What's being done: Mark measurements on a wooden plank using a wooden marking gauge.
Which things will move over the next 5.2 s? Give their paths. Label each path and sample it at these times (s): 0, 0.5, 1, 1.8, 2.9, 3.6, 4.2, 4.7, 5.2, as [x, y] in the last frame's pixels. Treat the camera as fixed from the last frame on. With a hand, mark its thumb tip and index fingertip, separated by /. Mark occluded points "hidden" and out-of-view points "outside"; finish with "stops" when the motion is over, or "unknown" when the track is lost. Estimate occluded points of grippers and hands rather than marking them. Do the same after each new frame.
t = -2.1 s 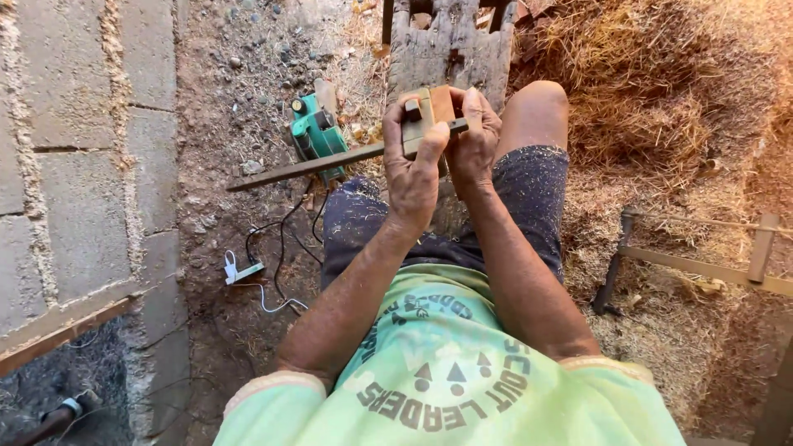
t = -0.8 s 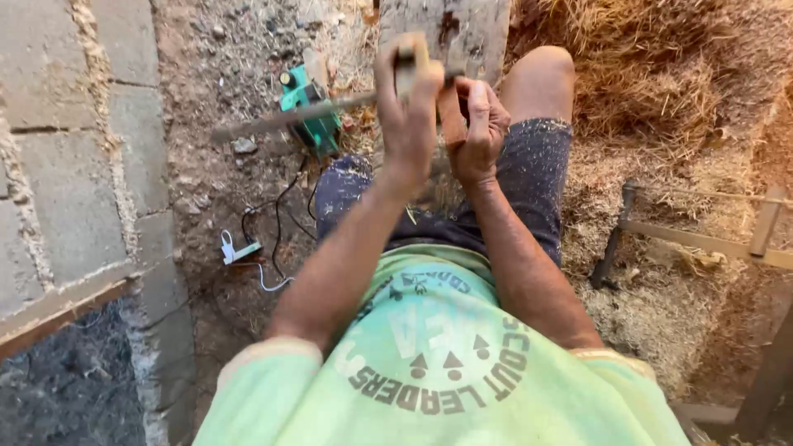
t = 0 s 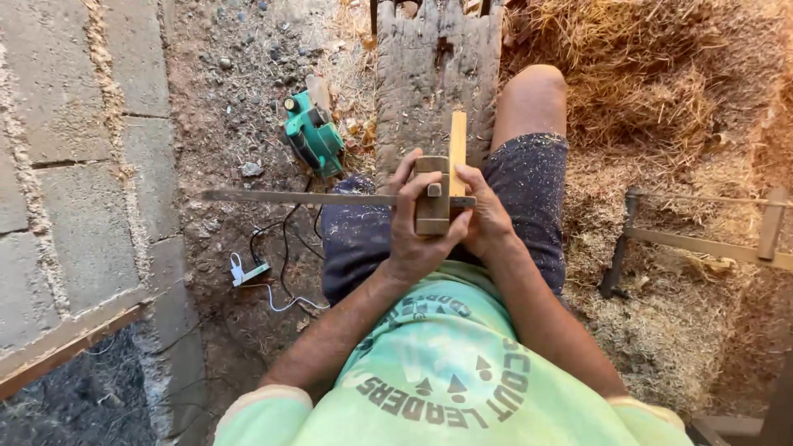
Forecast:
wooden marking gauge: [430, 198] [380, 163] [436, 109] [438, 120] [388, 163] [360, 141] [363, 135] [361, 135] [375, 153]
short wooden plank: [458, 155] [450, 81] [454, 80] [458, 78] [456, 98] [404, 198] [405, 195] [405, 197] [412, 195]
left hand: [466, 211]/[433, 173] [411, 168]/[377, 138] [456, 112]/[416, 72] [456, 121]/[423, 72] [403, 167]/[368, 124] [376, 134]/[349, 112] [384, 137]/[367, 116] [383, 138]/[362, 117] [394, 153]/[369, 126]
right hand: [467, 162]/[431, 165] [459, 70]/[439, 94] [468, 73]/[428, 87] [470, 62]/[425, 75] [470, 89]/[442, 108] [394, 215]/[393, 157] [396, 216]/[405, 152] [400, 221]/[393, 153] [404, 216]/[400, 150]

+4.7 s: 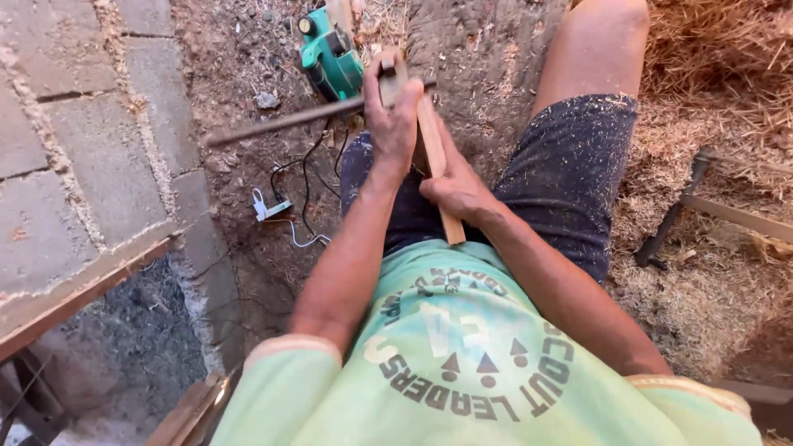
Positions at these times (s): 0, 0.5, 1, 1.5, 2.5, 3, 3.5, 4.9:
wooden marking gauge: [390, 84] [406, 111] [405, 75] [403, 66] [427, 93] [423, 82] [430, 102] [404, 163]
short wooden plank: [437, 164] [445, 163] [448, 159] [452, 163] [466, 66] [464, 77] [468, 75] [510, 32]
left hand: [416, 90]/[393, 60] [428, 112]/[401, 76] [430, 82]/[404, 51] [431, 58]/[413, 29] [458, 94]/[436, 48] [457, 82]/[431, 38] [457, 105]/[433, 64] [452, 173]/[405, 136]
right hand: [428, 192]/[428, 109] [434, 188]/[436, 105] [435, 188]/[435, 102] [441, 182]/[445, 98] [507, 38]/[468, 32] [500, 48]/[469, 41] [506, 65]/[474, 58] [520, 21]/[506, 22]

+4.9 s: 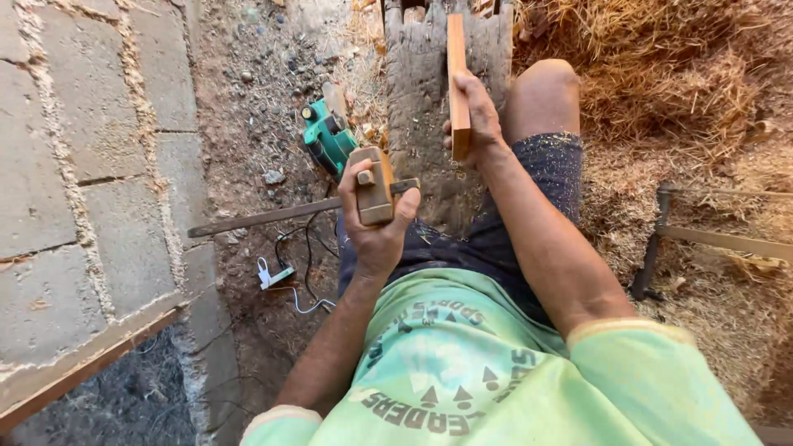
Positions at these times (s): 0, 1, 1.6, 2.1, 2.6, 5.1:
wooden marking gauge: [372, 190] [430, 107] [436, 96] [439, 150] [420, 171] hidden
left hand: [414, 195]/[370, 167] [451, 113]/[410, 72] [454, 108]/[418, 63] [457, 162]/[421, 113] [440, 179]/[409, 138] unknown
right hand: [461, 76]/[454, 80] [460, 75]/[450, 74] [458, 80]/[444, 78] [462, 78]/[446, 76] [468, 74]/[469, 58] outside

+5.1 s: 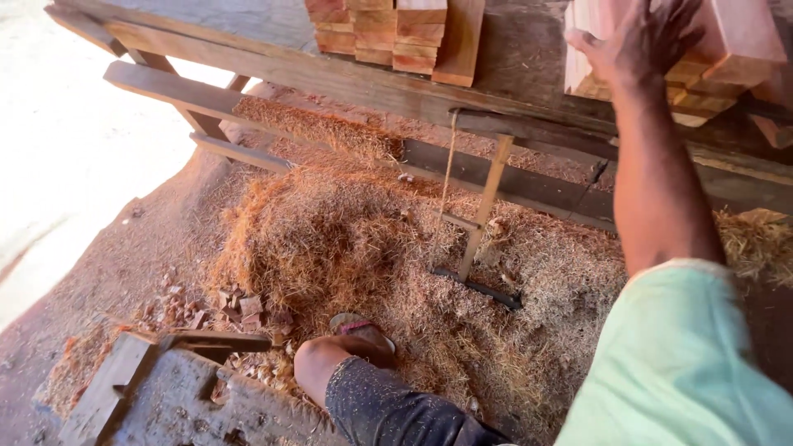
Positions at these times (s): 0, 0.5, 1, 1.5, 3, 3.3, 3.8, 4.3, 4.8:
short wooden plank: [626, 31] [604, 16] [455, 246] outside outside outside outside outside outside
right hand: [579, 24]/outside outside [469, 272]/[429, 223] outside outside outside outside outside outside

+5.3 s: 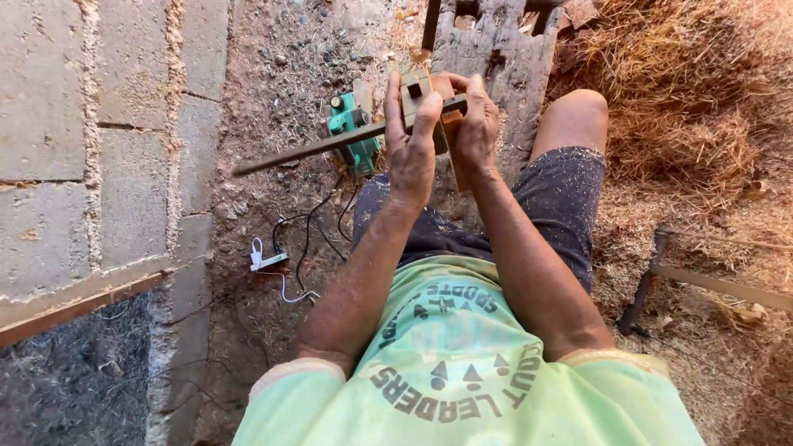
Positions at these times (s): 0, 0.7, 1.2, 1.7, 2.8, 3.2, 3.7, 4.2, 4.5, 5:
wooden marking gauge: [419, 105] [397, 94] [408, 80] [417, 91] [421, 94] [420, 117] [434, 175] [408, 156] [472, 105] [484, 106]
short wooden plank: [454, 139] [432, 122] [444, 118] [455, 133] [457, 140] [464, 163] [488, 171] [495, 97] stops
left hand: [431, 104]/[396, 73] [418, 90]/[380, 60] [422, 87]/[388, 59] [437, 92]/[400, 64] [442, 89]/[403, 59] [450, 124]/[405, 78] [459, 197]/[426, 130] [413, 154]/[389, 118] [482, 105]/[454, 73] [502, 110]/[475, 66]
right hand: [482, 78]/[443, 77] [458, 89]/[433, 92] [467, 90]/[443, 95] [481, 98]/[451, 102] [483, 108]/[459, 108] [494, 124]/[459, 130] [501, 168]/[470, 173] [507, 88]/[492, 93] [508, 85]/[481, 86] [518, 85]/[479, 84]

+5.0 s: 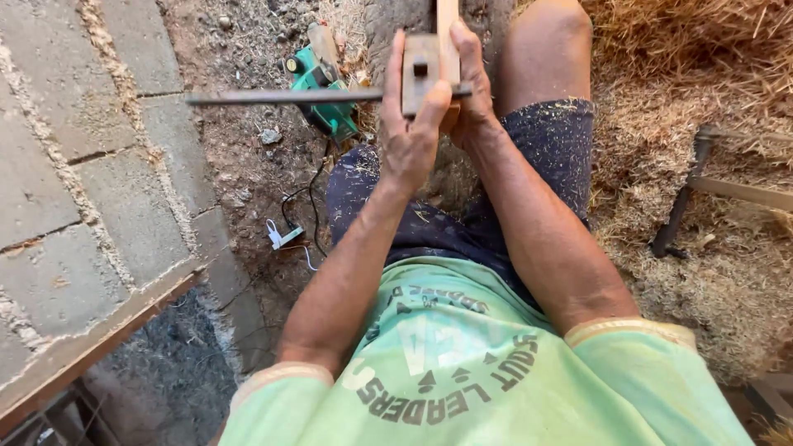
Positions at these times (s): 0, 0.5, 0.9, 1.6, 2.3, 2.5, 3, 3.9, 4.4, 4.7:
wooden marking gauge: [421, 81] [433, 84] [428, 98] [436, 97] [424, 117] [413, 146] [339, 141] [365, 130] [365, 131] [351, 99]
short wooden plank: [449, 52] [459, 36] [453, 56] [461, 40] [448, 40] [458, 42] [413, 175] [411, 190] [413, 181] [409, 175]
left hand: [442, 84]/[400, 26] [453, 92]/[410, 33] [449, 104]/[409, 45] [458, 106]/[412, 39] [447, 142]/[404, 82] [433, 160]/[389, 99] [343, 130]/[318, 104] [386, 131]/[348, 95] [380, 129]/[351, 97] [365, 92]/[331, 61]
right hand: [465, 33]/[424, 35] [472, 27]/[432, 29] [471, 49]/[423, 59] [475, 36]/[422, 50] [457, 58]/[431, 54] [456, 41]/[448, 35] [405, 195]/[406, 154] [397, 208]/[393, 132] [399, 202]/[402, 128] [397, 198]/[404, 129]

